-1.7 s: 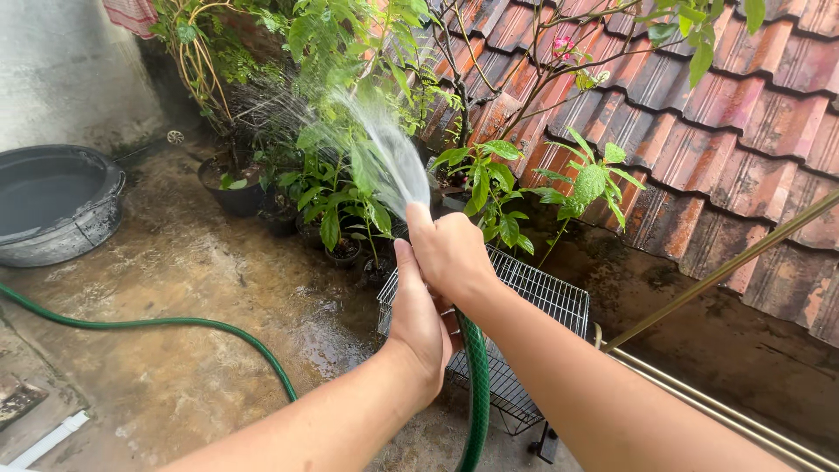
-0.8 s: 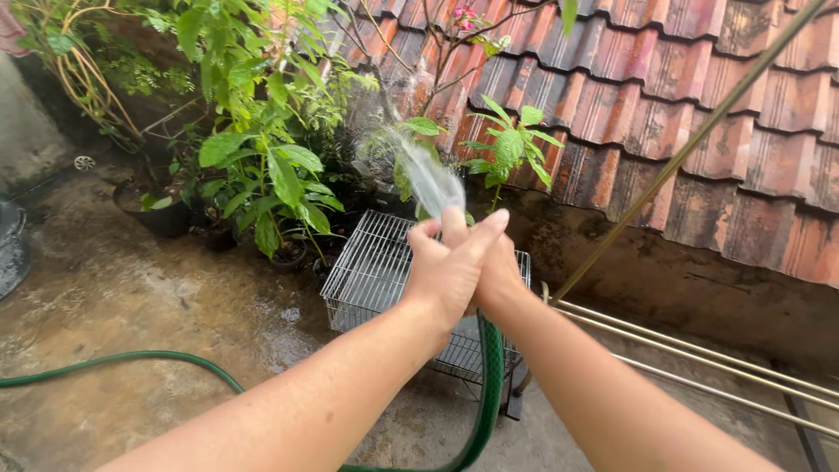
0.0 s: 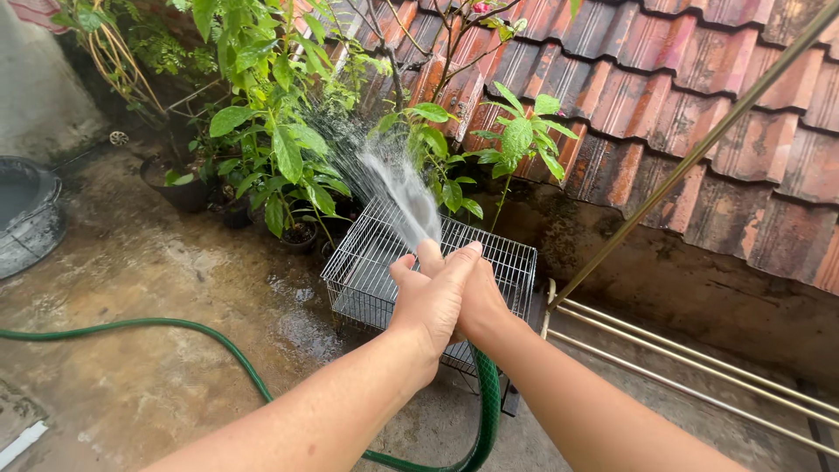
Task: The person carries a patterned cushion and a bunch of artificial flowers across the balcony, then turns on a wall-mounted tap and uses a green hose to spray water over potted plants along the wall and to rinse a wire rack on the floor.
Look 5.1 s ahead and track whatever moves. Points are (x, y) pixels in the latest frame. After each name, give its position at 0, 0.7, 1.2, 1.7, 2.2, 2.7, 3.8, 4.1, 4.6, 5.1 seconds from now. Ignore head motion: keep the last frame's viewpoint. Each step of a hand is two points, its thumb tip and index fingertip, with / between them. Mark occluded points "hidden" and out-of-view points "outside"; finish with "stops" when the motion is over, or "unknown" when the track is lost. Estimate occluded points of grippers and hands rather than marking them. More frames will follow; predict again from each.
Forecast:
green garden hose: (488, 391) (369, 330) (309, 261) (273, 224) (167, 213) (136, 194) (138, 151) (142, 150) (121, 112) (70, 71)
left hand: (474, 241)/(413, 256) (277, 203)/(260, 249) (198, 152)/(215, 200) (194, 122)/(209, 167) (106, 100)/(135, 136) (86, 78)/(123, 115) (46, 72)/(89, 84) (47, 67)/(89, 80) (52, 55)/(90, 67) (42, 10)/(96, 50)
right hand: (423, 253)/(437, 286) (263, 265)/(272, 259) (203, 213)/(217, 210) (187, 178)/(208, 175) (116, 160)/(144, 159) (110, 123)/(137, 137) (63, 49)/(106, 85) (69, 45)/(111, 83) outside/(91, 37) outside

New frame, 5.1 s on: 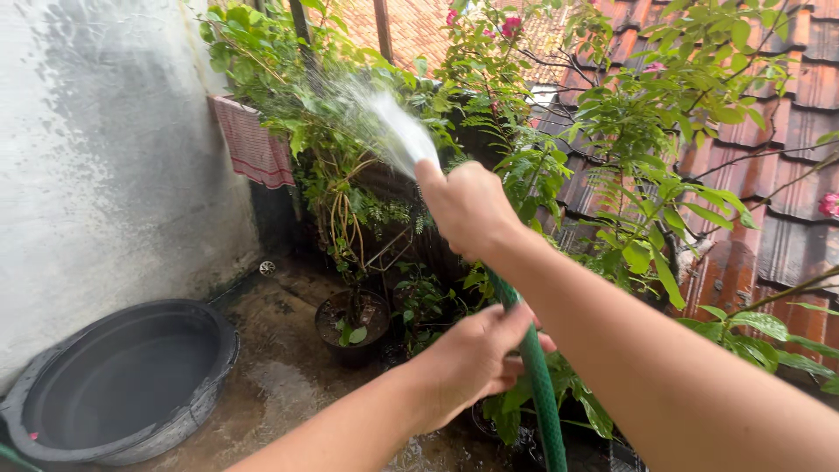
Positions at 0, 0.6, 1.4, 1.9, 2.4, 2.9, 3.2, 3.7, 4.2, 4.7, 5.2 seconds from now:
green garden hose: (535, 367) (491, 304) (489, 293) (489, 321) (528, 351) (568, 380) (568, 394) (576, 432) outside outside outside
left hand: (523, 295)/(547, 328) (459, 207)/(497, 236) (456, 174)/(491, 211) (441, 208)/(480, 239) (478, 243)/(524, 286) (523, 268)/(569, 324) (528, 284)/(569, 331) (534, 315)/(566, 347) (539, 371)/(589, 400) outside outside
right hand: (424, 165)/(448, 221) (394, 84)/(413, 164) (386, 6)/(401, 114) (334, 66)/(371, 158) (400, 157)/(423, 218) (460, 190)/(476, 243) (482, 193)/(494, 250) (497, 228)/(503, 279) (486, 300)/(498, 348) (566, 384)/(580, 439) (532, 410)/(554, 460)

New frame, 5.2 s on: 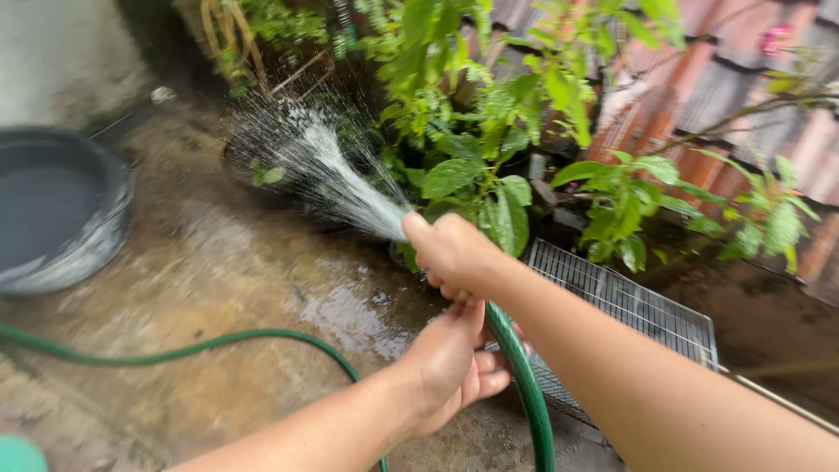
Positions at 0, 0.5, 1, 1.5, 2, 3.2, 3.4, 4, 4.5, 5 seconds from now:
green garden hose: (527, 380) (493, 369) (495, 394) (529, 415) (591, 463) outside outside (766, 470) outside outside
left hand: (472, 289)/(505, 308) (454, 279)/(484, 317) (463, 302)/(492, 343) (513, 316)/(536, 362) (578, 358)/(599, 411) (760, 447)/outside (749, 451)/outside (796, 361)/(790, 388) outside outside
right hand: (410, 229)/(428, 273) (410, 219)/(417, 263) (423, 232)/(431, 278) (484, 232)/(484, 278) (544, 270)/(541, 318) (730, 334)/(707, 375) (734, 343)/(710, 388) (813, 225)/(754, 286) outside outside

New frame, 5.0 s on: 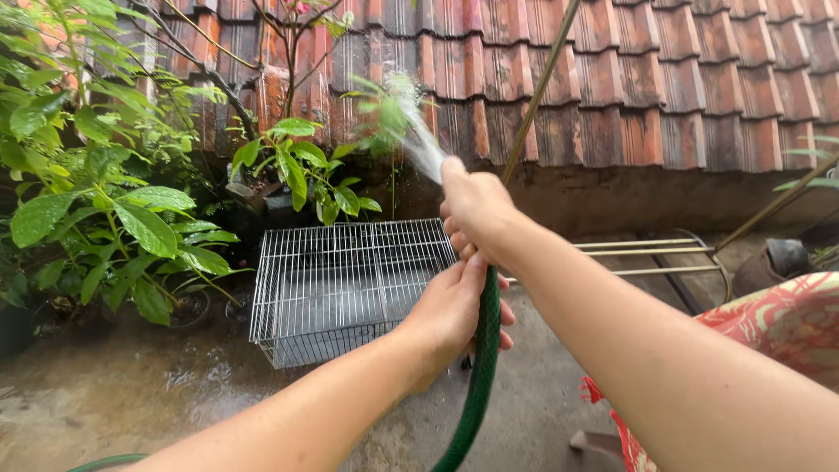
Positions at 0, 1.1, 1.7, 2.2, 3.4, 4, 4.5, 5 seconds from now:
green garden hose: (485, 361) (598, 269) (703, 230) outside outside outside outside outside
left hand: (474, 255)/(497, 293) (589, 277)/(587, 309) (806, 172)/(783, 206) (831, 139)/(814, 167) outside outside outside outside
right hand: (449, 173)/(448, 215) (601, 191)/(593, 210) outside outside outside outside outside outside

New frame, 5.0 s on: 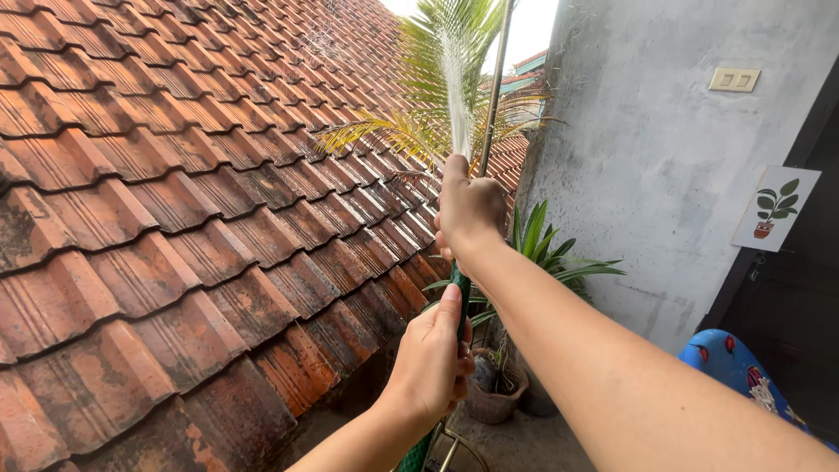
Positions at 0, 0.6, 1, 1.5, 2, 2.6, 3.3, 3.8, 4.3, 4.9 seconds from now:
green garden hose: (461, 295) (466, 321) (451, 327) (448, 342) (445, 356) (445, 353) (477, 395) (494, 400) stops
left hand: (445, 284)/(460, 336) (451, 304)/(466, 362) (437, 310)/(449, 371) (433, 318)/(443, 381) (431, 336)/(441, 401) (431, 329)/(442, 392) (468, 365)/(475, 425) (485, 370)/(491, 429) stops
right hand: (457, 158)/(445, 202) (458, 190)/(448, 229) (469, 194)/(448, 232) (468, 200)/(449, 240) (451, 222)/(439, 262) (457, 211)/(441, 249) (487, 269)/(475, 298) (506, 271)/(494, 301) stops

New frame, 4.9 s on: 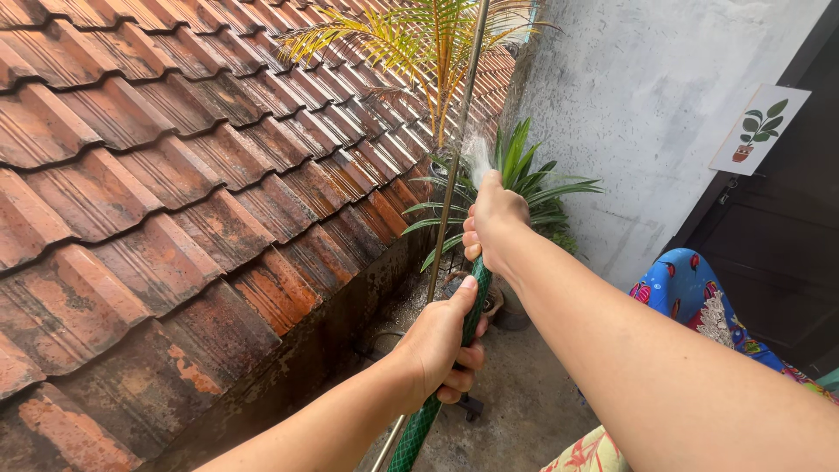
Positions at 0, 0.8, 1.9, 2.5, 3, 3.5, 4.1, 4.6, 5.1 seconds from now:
green garden hose: (475, 304) (464, 380) (493, 336) (490, 355) (528, 355) stops
left hand: (468, 274)/(472, 333) (458, 352)/(460, 407) (488, 311)/(488, 357) (486, 325)/(486, 369) (526, 325)/(524, 369) stops
right hand: (493, 178)/(478, 210) (469, 264)/(461, 288) (509, 244)/(498, 266) (508, 272)/(498, 290) (549, 270)/(539, 287) (552, 265)/(542, 281) (557, 263)/(546, 280) (558, 261)/(546, 279) (551, 268)/(540, 284)

